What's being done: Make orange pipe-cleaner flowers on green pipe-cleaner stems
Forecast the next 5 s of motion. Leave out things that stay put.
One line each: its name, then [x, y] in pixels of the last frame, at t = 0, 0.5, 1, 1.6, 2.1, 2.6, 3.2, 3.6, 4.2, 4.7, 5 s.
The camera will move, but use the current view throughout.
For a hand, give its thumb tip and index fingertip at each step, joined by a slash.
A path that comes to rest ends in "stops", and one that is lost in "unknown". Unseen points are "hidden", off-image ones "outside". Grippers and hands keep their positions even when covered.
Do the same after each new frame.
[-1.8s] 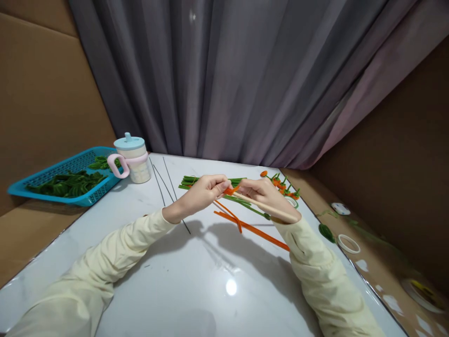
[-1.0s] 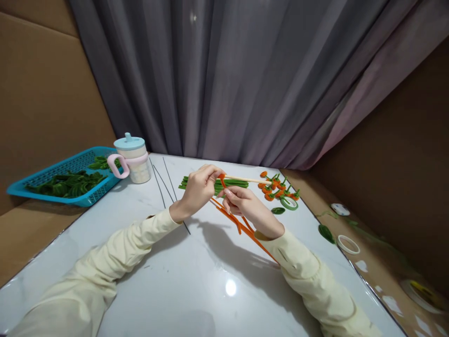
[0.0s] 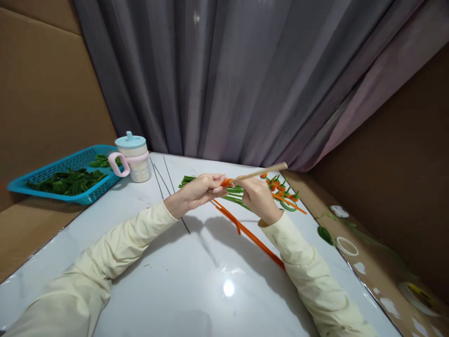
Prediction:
wooden stick: [251, 175] [245, 178] [247, 176] [251, 174] [242, 166] [249, 173] [249, 202] [250, 226] [247, 222] [264, 206] [247, 171]
orange pipe cleaner: [260, 190] [284, 208] [312, 193] [231, 186] [230, 182] [286, 209] [311, 198] [232, 205] [235, 208] [239, 196] [234, 178]
left hand: [229, 186]/[220, 186] [224, 178]/[228, 183] [217, 194]/[227, 200] [228, 194]/[231, 189] [224, 192]/[228, 183] [230, 181]/[231, 184] [228, 192]/[234, 201] [234, 199]/[226, 212] [232, 202]/[232, 213] [236, 186]/[233, 196] [223, 167]/[228, 171]
right hand: [246, 187]/[235, 189] [238, 195]/[232, 199] [242, 195]/[238, 201] [245, 185]/[233, 187] [247, 184]/[239, 192] [249, 190]/[239, 190] [247, 197]/[240, 202] [250, 203]/[240, 215] [238, 210]/[240, 219] [243, 200]/[238, 208] [233, 181]/[225, 189]

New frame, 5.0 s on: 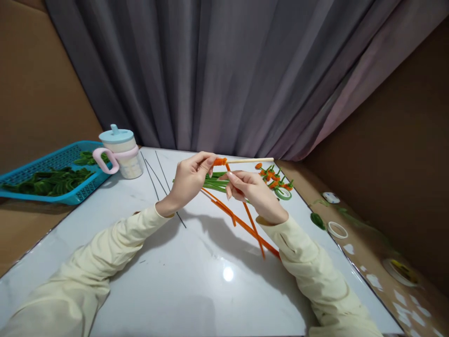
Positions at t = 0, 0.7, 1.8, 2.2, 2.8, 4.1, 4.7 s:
wooden stick: [241, 161] [249, 203] [236, 188] [239, 173] [228, 190] [240, 176] [226, 194]
orange pipe cleaner: [229, 169] [231, 189] [221, 179] [221, 172] [220, 181] [226, 172] [217, 185]
left hand: [217, 158]/[222, 162] [225, 179]/[223, 189] [223, 172]/[214, 183] [220, 164]/[211, 177] [214, 172]/[213, 180] [219, 162]/[220, 173] [216, 174]/[209, 183]
right hand: [227, 173]/[220, 181] [243, 186]/[247, 197] [229, 181]/[236, 191] [224, 173]/[224, 184] [235, 184]/[232, 189] [226, 175]/[227, 185] [226, 189]/[230, 192]

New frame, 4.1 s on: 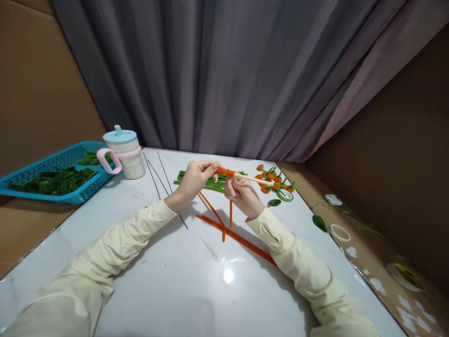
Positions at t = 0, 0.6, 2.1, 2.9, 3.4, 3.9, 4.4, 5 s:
wooden stick: [243, 177] [228, 195] [224, 184] [229, 179] [232, 186] [226, 192] [245, 173] [229, 181]
orange pipe cleaner: [228, 173] [220, 186] [221, 180] [227, 179] [221, 176] [225, 186] [228, 173] [226, 178]
left hand: [221, 163]/[223, 175] [219, 175]/[211, 184] [212, 176]/[219, 182] [218, 177]/[224, 183] [220, 164]/[212, 177] [216, 181]/[220, 190] [221, 165]/[215, 178] [212, 177]/[218, 182]
right hand: [228, 176]/[230, 186] [228, 190]/[232, 193] [224, 188]/[229, 196] [225, 181]/[225, 188] [232, 185]/[233, 191] [224, 190]/[228, 196] [240, 173]/[237, 185] [229, 181]/[228, 187]

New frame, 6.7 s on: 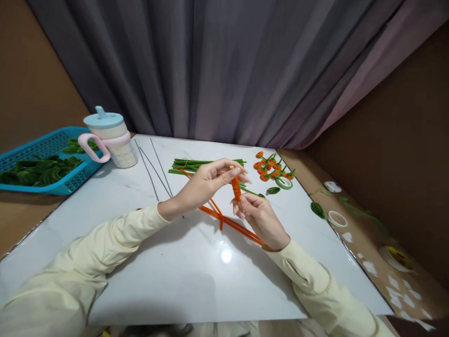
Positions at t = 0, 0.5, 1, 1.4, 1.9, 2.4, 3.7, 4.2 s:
wooden stick: [238, 198] [242, 204] [241, 197] [239, 203] [256, 192] [251, 201] [238, 207] [242, 200]
orange pipe cleaner: [236, 188] [240, 196] [237, 188] [238, 196] [250, 189] [248, 201] [237, 207] [238, 196]
left hand: [242, 171]/[245, 175] [244, 170]/[239, 182] [239, 169]/[238, 178] [246, 178]/[245, 190] [244, 181]/[250, 181] [244, 203]/[235, 216] [229, 211]/[230, 216] [235, 188]/[234, 189]
right hand: [240, 196]/[237, 207] [241, 204]/[242, 201] [243, 195]/[241, 209] [236, 204]/[239, 215] [254, 194]/[250, 186] [247, 202]/[247, 190] [240, 206]/[236, 211] [241, 201]/[240, 206]

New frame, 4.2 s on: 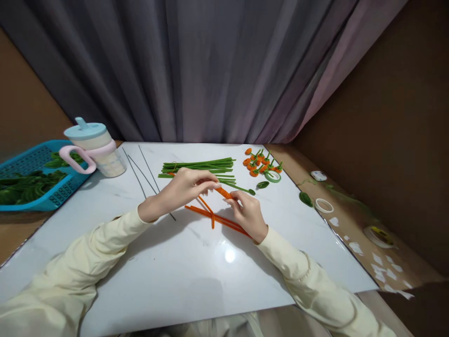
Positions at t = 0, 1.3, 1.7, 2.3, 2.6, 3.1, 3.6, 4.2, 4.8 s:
wooden stick: [228, 197] [228, 187] [228, 186] [226, 187] [227, 187] [226, 186] stops
left hand: [218, 185]/[219, 186] [234, 180]/[235, 182] [232, 183]/[235, 183] [229, 189]/[232, 192] [229, 189]/[232, 192] [228, 190]/[231, 193] [228, 189]/[229, 192] [230, 185]/[226, 194] [231, 185]/[227, 195]
right hand: [228, 197]/[228, 202] [224, 194]/[222, 195] [225, 194]/[222, 195] [225, 194]/[222, 198] [225, 194]/[223, 199] [225, 196]/[220, 196] [222, 198]/[218, 198] [218, 204]/[218, 200] [219, 199]/[219, 206]

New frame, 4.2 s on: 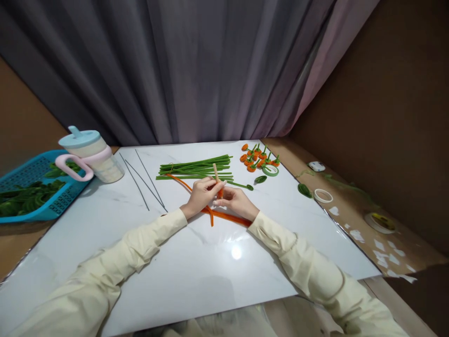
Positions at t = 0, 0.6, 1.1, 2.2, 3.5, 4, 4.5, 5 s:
wooden stick: [218, 182] [220, 182] [221, 183] [218, 183] [219, 189] stops
left hand: [225, 182]/[222, 191] [226, 181]/[223, 192] [228, 185]/[231, 188] [229, 184]/[233, 192] [227, 189]/[226, 204] stops
right hand: [215, 201]/[215, 197] [216, 197]/[217, 203] [221, 191]/[215, 195] [224, 190]/[226, 197] [223, 196]/[223, 205] [216, 196]/[224, 209] stops

